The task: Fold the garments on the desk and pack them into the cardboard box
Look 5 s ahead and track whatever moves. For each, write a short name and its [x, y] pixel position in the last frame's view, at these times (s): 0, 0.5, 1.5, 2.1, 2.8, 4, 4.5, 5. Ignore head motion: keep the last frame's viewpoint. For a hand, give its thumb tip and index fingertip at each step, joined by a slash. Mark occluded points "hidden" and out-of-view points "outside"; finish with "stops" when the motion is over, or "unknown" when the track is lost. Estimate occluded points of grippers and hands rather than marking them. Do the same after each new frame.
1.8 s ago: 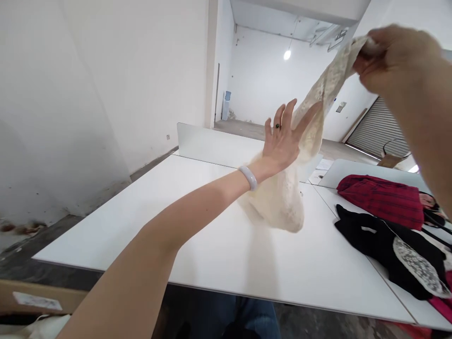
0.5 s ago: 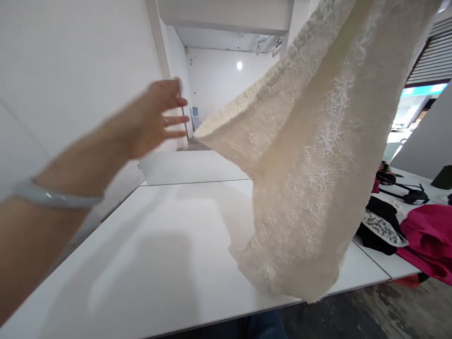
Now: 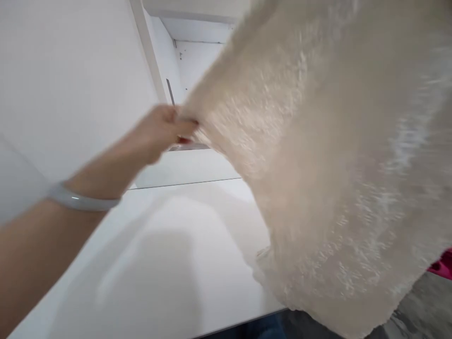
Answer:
cream lace top: [332, 165] [244, 191] [232, 245] [232, 245] [241, 239] [242, 223] [241, 219] [240, 218]
left hand: [198, 127]/[197, 127] [157, 96]/[148, 99] outside/[173, 307] [196, 256]/[195, 241] [245, 203]/[240, 196] [247, 181]/[247, 182] [250, 180]/[249, 181] [249, 178]/[249, 182]

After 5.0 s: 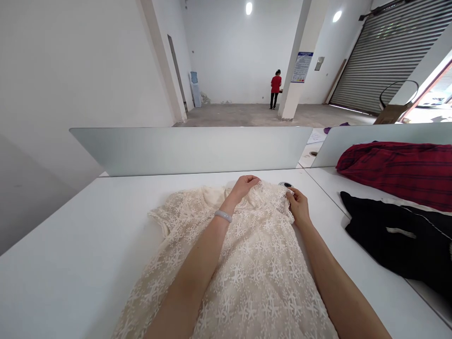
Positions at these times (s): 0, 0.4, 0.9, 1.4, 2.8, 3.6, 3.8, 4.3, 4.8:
cream lace top: [240, 276] [239, 276] [232, 276] [232, 275] [231, 273] [231, 272] [230, 272] [232, 278] [222, 302]
left hand: [260, 180]/[260, 184] [261, 186]/[262, 183] [262, 183]/[260, 182] [261, 184]/[259, 182] [258, 180]/[258, 178] [260, 186]/[257, 176] [260, 186]/[258, 176] [253, 173]/[253, 168] [183, 201]/[182, 192]
right hand: [286, 192]/[286, 189] [287, 192]/[286, 190] [268, 185]/[267, 186] [269, 185]/[266, 191] [275, 183]/[274, 188] [265, 192]/[262, 194] [262, 190]/[263, 196] [276, 194]/[277, 192] [285, 185]/[285, 188]

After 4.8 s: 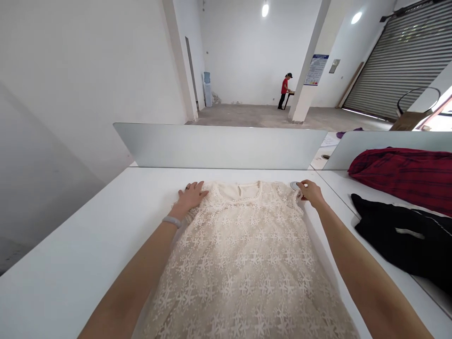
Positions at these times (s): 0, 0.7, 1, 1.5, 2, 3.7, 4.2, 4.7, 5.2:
cream lace top: [249, 268] [244, 278] [245, 277] [246, 272] [243, 268] [244, 168] [240, 239] [242, 248] [243, 244]
left hand: [206, 191]/[204, 183] [176, 198]/[171, 202] [183, 198]/[183, 195] [188, 186]/[185, 192] [183, 190]/[178, 193] [146, 98]/[145, 106] [163, 278]/[156, 280] [175, 271]/[169, 269] [189, 239]/[174, 217]
right hand: [299, 183]/[298, 186] [286, 197]/[290, 198] [289, 193]/[288, 196] [283, 190]/[288, 196] [286, 190]/[291, 195] [351, 104]/[349, 114] [318, 261]/[330, 267] [311, 253]/[328, 263] [303, 221]/[299, 215]

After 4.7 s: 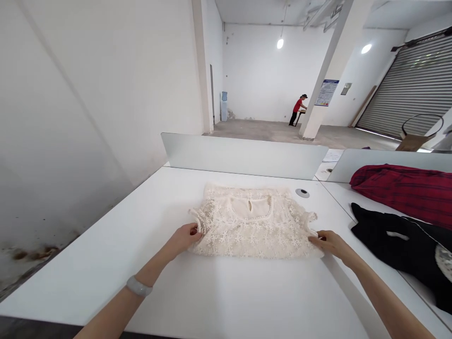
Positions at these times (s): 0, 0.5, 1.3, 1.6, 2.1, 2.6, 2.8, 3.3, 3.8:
cream lace top: [253, 226] [253, 226] [254, 218] [249, 215] [252, 214] stops
left hand: [206, 233]/[201, 234] [217, 213]/[204, 200] [210, 188]/[212, 187] [214, 188]/[212, 185] [201, 189]/[196, 192] [210, 206]/[207, 208] [216, 208]/[209, 211] [205, 206]/[207, 207] [213, 207]/[200, 205]
right hand: [307, 236]/[320, 246] [302, 215]/[299, 211] [295, 189]/[298, 192] [285, 190]/[287, 188] [307, 194]/[307, 202] [293, 203]/[299, 200] [294, 208]/[301, 202] [292, 207]/[296, 199] [297, 205]/[300, 209]

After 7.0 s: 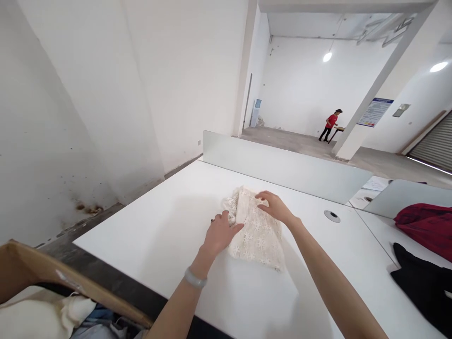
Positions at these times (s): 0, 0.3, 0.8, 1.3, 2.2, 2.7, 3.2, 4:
cream lace top: [256, 229] [256, 232] [255, 232] [255, 232] [255, 237] [274, 268] [277, 253] [274, 265]
left hand: [242, 224]/[229, 215] [246, 220]/[240, 202] [243, 216]/[234, 198] [245, 219]/[241, 196] [234, 234]/[235, 217] [248, 245]/[245, 234] [241, 256]/[255, 259] [260, 305]/[263, 269]
right hand: [260, 206]/[256, 199] [245, 195]/[242, 185] [246, 195]/[243, 187] [251, 190]/[251, 189] [239, 194]/[239, 195] [277, 211]/[273, 207] [334, 284]/[329, 282] [306, 315]/[301, 277]

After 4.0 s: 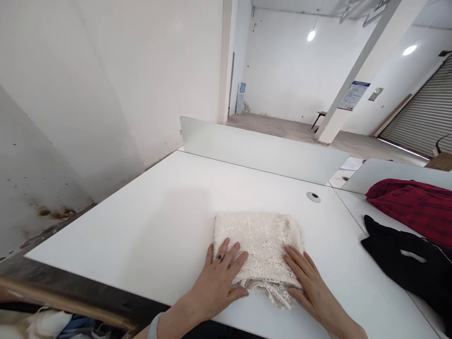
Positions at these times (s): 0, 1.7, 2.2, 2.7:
cream lace top: [258, 251] [259, 258] [218, 299] outside
left hand: [245, 292]/[248, 256] [223, 257]/[213, 231] outside/[192, 261] unknown
right hand: [289, 292]/[284, 259] [299, 274]/[306, 250] unknown

